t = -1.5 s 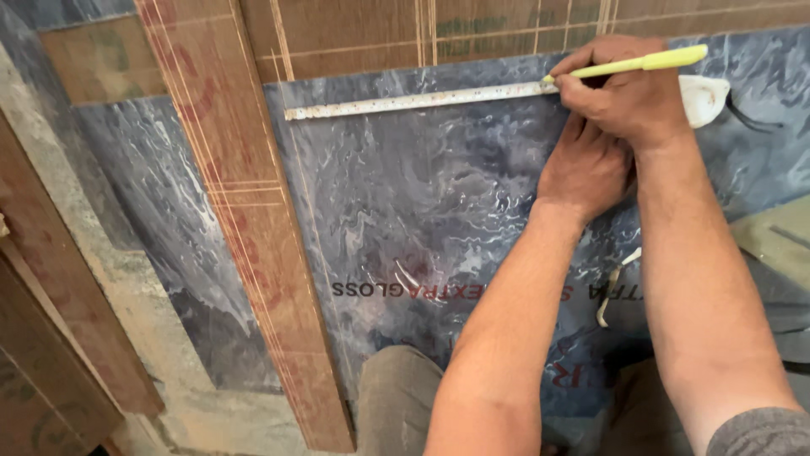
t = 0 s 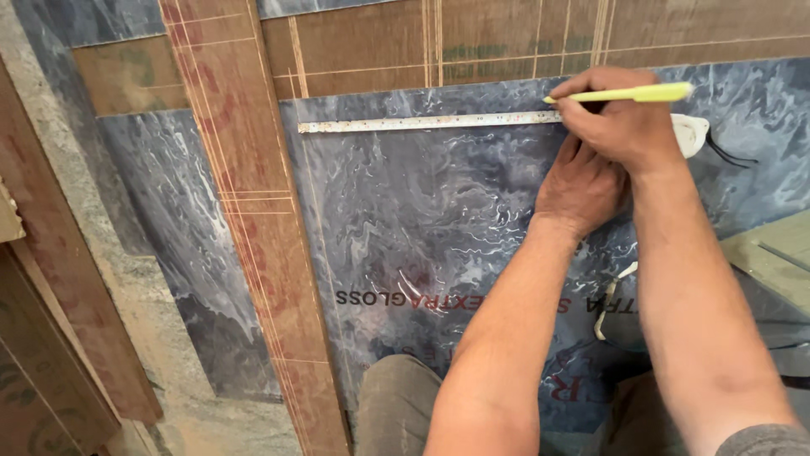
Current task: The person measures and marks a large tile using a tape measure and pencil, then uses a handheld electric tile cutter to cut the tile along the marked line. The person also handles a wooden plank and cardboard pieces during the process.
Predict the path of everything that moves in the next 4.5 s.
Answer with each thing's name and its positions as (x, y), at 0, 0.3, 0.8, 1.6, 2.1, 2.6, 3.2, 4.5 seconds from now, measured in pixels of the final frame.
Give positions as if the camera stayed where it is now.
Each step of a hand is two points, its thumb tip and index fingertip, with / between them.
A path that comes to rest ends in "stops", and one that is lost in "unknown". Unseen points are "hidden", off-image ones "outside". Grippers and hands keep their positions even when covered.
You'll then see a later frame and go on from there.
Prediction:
yellow pencil: (620, 94) (618, 93) (619, 96) (614, 96) (661, 151) (637, 265) (556, 358) outside
white tape measure: (494, 119) (494, 119) (496, 119) (493, 119) (490, 110) (535, 223) (437, 309) (422, 412)
long wooden plank with red print: (259, 222) (259, 222) (259, 222) (259, 222) (259, 222) (230, 188) (246, 275) (265, 368)
left hand: (627, 173)/(628, 130) (627, 174)/(627, 127) (632, 174)/(630, 128) (628, 173)/(626, 127) (628, 147)/(637, 109) (318, 328)/(264, 336) (336, 400)/(338, 399) (394, 401)/(396, 390)
right hand: (567, 101)/(564, 96) (563, 98)/(560, 94) (561, 100)/(562, 97) (557, 104)/(554, 96) (636, 133)/(670, 106) (592, 245)/(603, 241) (505, 350)/(510, 336) outside/(502, 442)

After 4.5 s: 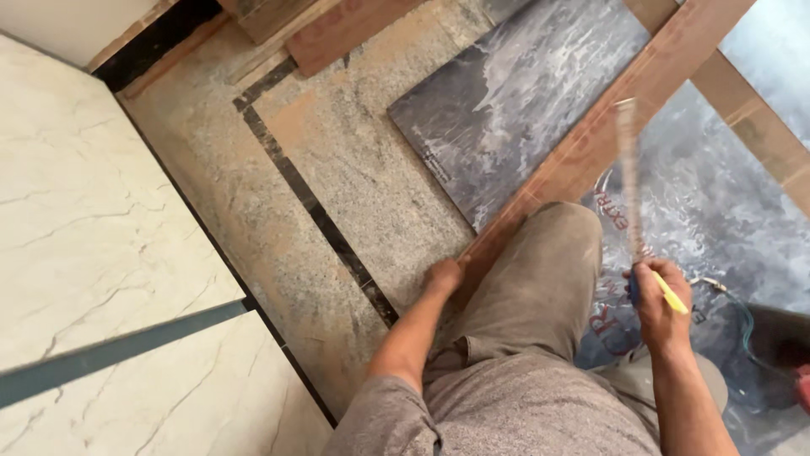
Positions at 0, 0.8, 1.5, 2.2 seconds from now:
yellow pencil: (668, 293) (545, 230) (502, 250) (499, 254)
white tape measure: (632, 209) (489, 168) (477, 186) (477, 190)
long wooden plank with red print: (626, 108) (571, 99) stops
left hand: (470, 246)/(450, 254) (475, 139)/(476, 153) (474, 173)/(470, 187) (473, 174)/(469, 188)
right hand: (642, 266)/(636, 266) (550, 232)/(562, 231) (530, 243)/(534, 246) (528, 245)/(535, 247)

